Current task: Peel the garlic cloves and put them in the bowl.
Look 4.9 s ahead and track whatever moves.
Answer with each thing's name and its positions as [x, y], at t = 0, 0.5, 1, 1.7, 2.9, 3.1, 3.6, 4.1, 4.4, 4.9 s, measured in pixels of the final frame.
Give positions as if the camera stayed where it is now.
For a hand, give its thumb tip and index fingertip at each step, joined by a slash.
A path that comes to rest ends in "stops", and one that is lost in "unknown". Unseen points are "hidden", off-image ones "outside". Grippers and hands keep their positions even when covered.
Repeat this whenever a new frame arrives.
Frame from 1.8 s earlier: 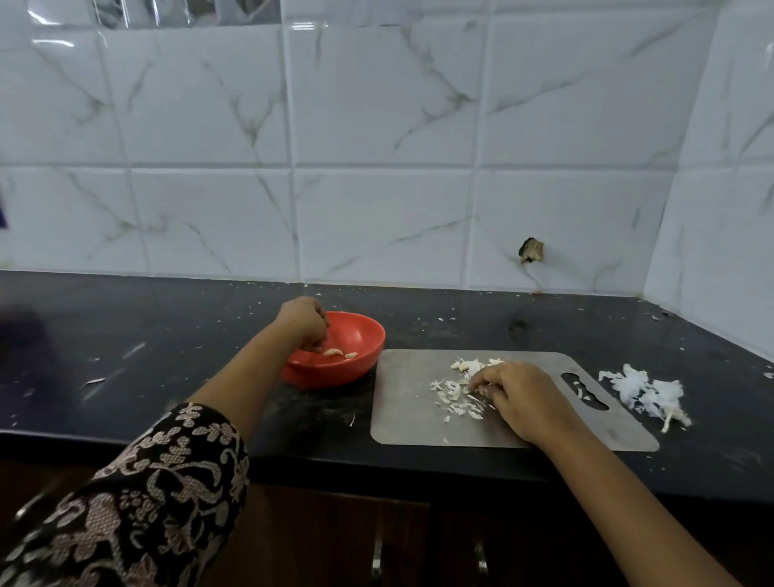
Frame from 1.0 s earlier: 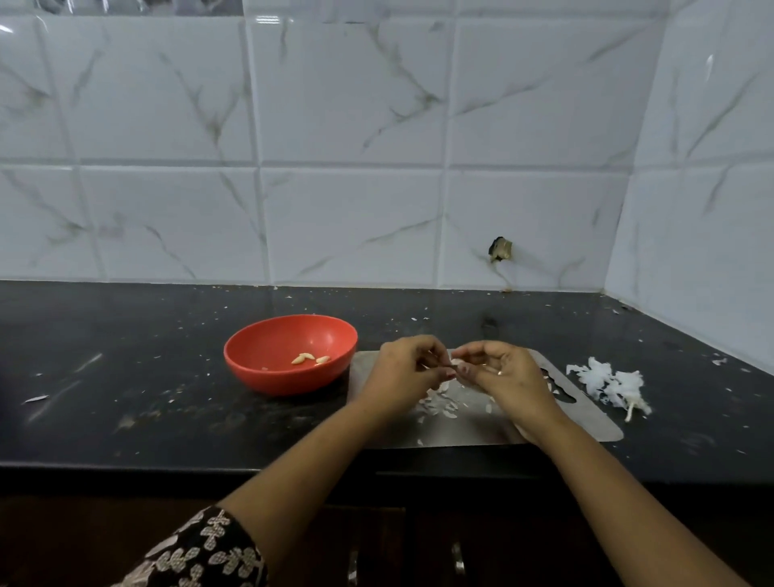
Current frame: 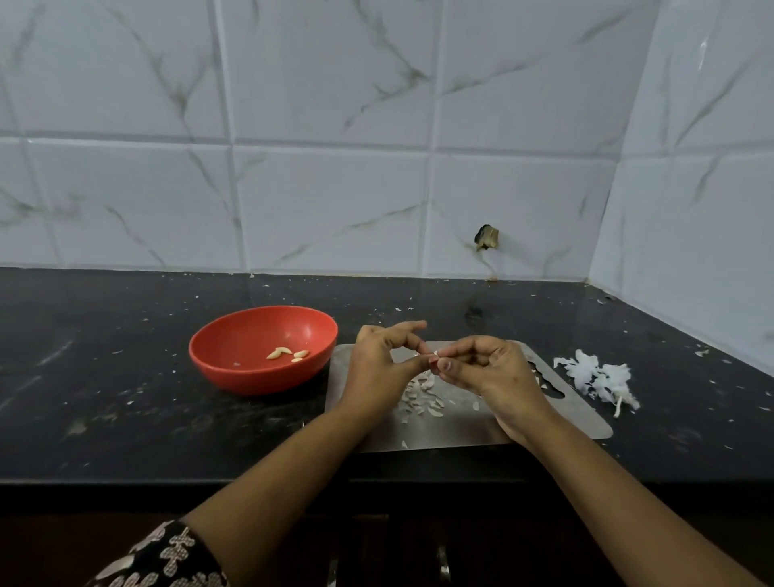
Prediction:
small garlic clove: [435, 356] [436, 359] [444, 359] [438, 359] [441, 353] [455, 347] [442, 361] [438, 362] stops
right hand: [439, 365]/[438, 355] [437, 369]/[445, 361] [453, 345]/[461, 337] [440, 355]/[434, 348] [444, 352]/[443, 344] [457, 343]/[456, 333] [442, 357]/[432, 349] [439, 361]/[430, 360] [439, 363]/[432, 361] [438, 367]/[432, 368]

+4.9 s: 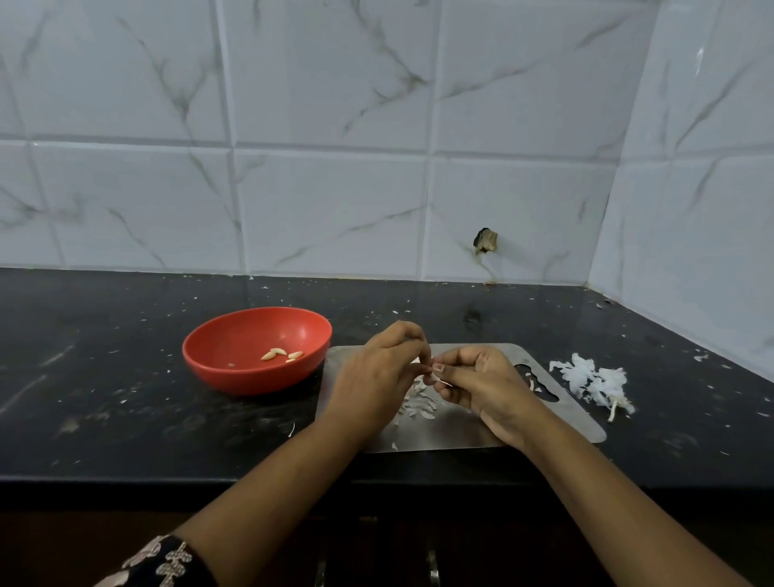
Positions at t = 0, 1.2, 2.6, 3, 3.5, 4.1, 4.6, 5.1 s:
small garlic clove: [431, 368] [447, 353] [432, 362] [427, 366] [428, 366] [444, 353] [423, 374] hidden
right hand: [431, 369]/[424, 370] [447, 347]/[437, 340] [431, 361]/[417, 369] [430, 360]/[420, 370] [432, 363]/[419, 370] [444, 351]/[432, 354] [430, 372]/[419, 367] [428, 379]/[411, 377]

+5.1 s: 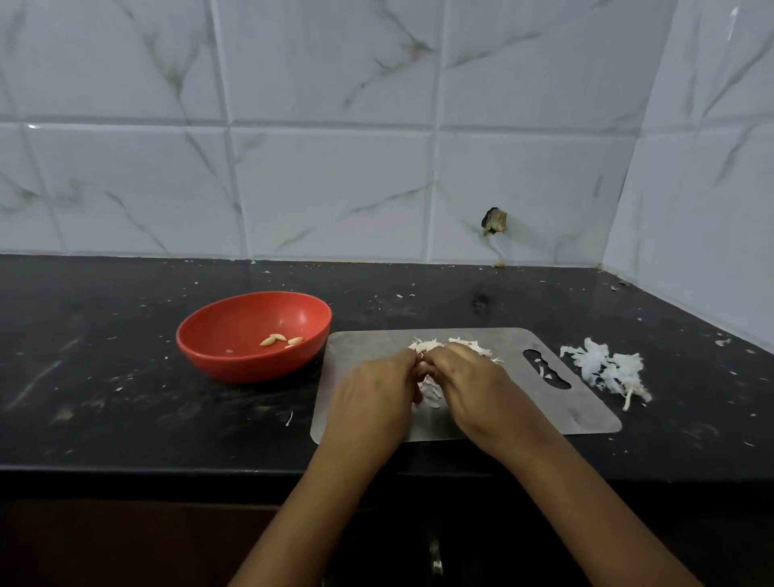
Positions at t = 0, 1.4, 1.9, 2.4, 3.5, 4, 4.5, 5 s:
left hand: [415, 358]/[425, 362] [416, 363]/[417, 374] [430, 364]/[422, 387] [421, 366]/[415, 384] [422, 370]/[417, 376] [418, 367]/[420, 379] [417, 359]/[422, 349] [417, 358]/[426, 353]
right hand: [431, 366]/[414, 364] [434, 363]/[427, 366] [437, 367]/[428, 364] [467, 345]/[457, 348] [434, 365]/[415, 349] [439, 370]/[420, 355] [430, 363]/[419, 352] [418, 359]/[425, 351]

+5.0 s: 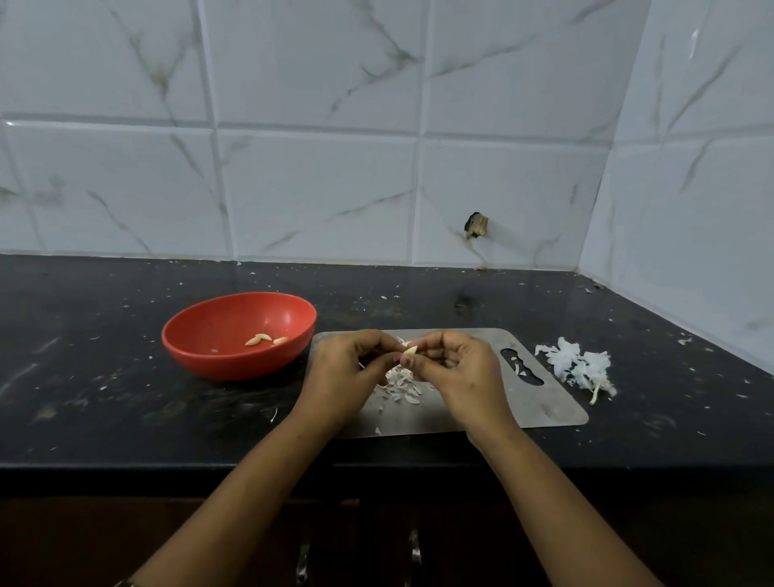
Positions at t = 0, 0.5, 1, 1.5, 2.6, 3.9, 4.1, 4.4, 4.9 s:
small garlic clove: [410, 351] [410, 348] [405, 353] [405, 349] [398, 346] [255, 346] stops
left hand: [398, 356]/[407, 351] [401, 358]/[406, 349] [399, 358]/[410, 337] [400, 355]/[404, 350] [392, 350]/[395, 328] [225, 303]/[244, 308] [260, 293]/[276, 284] [360, 325]/[373, 316] [395, 344]/[397, 339]
right hand: [399, 357]/[406, 349] [398, 357]/[409, 356] [398, 356]/[405, 359] [399, 357]/[412, 351] [419, 349]/[421, 332] [414, 342]/[398, 340] [413, 343]/[400, 334] [419, 340]/[408, 333] [415, 336]/[408, 338]

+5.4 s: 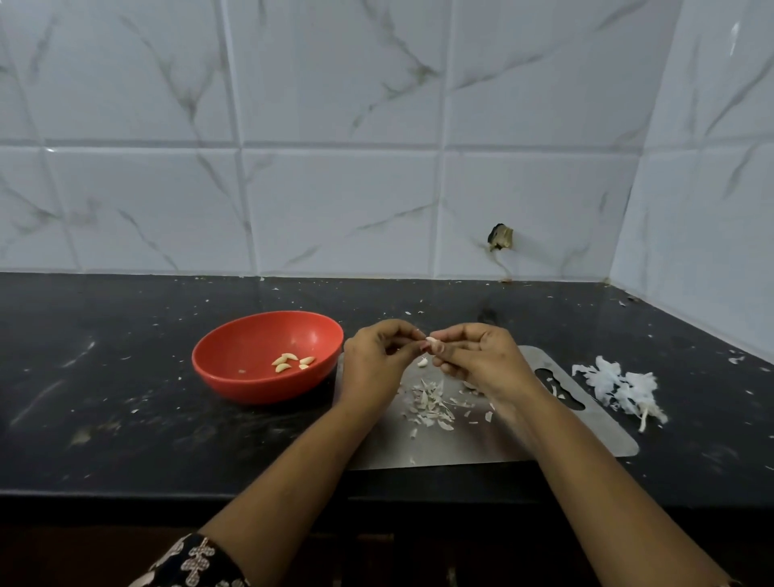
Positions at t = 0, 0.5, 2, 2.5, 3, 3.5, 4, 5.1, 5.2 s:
left hand: [426, 345]/[425, 340] [422, 346]/[423, 348] [432, 345]/[429, 346] [425, 350]/[428, 352] [416, 340]/[424, 348] [402, 355]/[420, 356] [419, 346]/[426, 338] [412, 343]/[422, 343] [409, 343]/[419, 344]

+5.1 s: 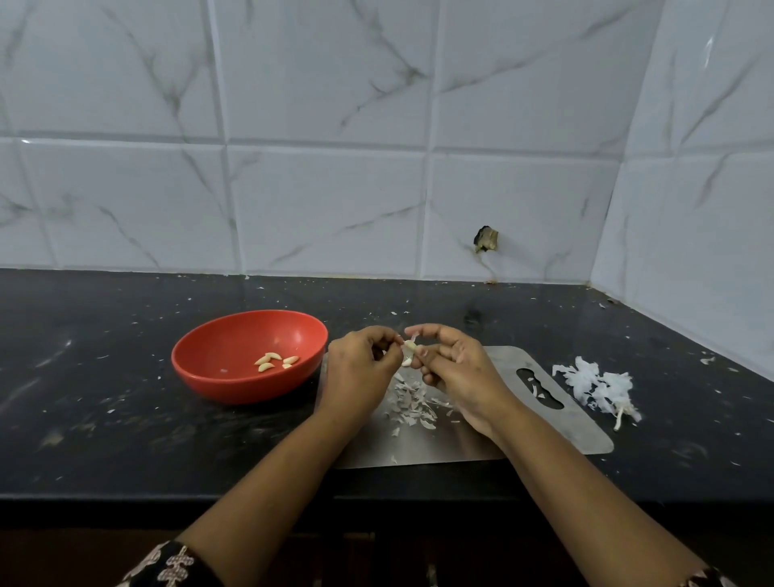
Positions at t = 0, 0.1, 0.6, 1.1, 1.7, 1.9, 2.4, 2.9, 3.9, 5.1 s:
small garlic clove: [410, 347] [410, 346] [414, 342] [409, 346] [413, 353] [409, 357] [405, 345] [408, 351] [409, 358] [394, 343]
left hand: [397, 343]/[406, 343] [393, 343]/[403, 344] [406, 355]/[406, 356] [403, 344]/[409, 334] [412, 350]/[410, 351] [402, 343]/[406, 349] [398, 343]/[408, 336] [411, 353]/[405, 317] [406, 358]/[415, 355] [406, 356]/[398, 336]
right hand: [416, 349]/[402, 334] [415, 348]/[405, 327] [419, 343]/[411, 330] [413, 353]/[406, 356] [416, 358]/[417, 372] [419, 360]/[412, 371] [413, 359]/[406, 357] [407, 353]/[410, 346] [411, 363]/[417, 361] [416, 367]/[420, 371]

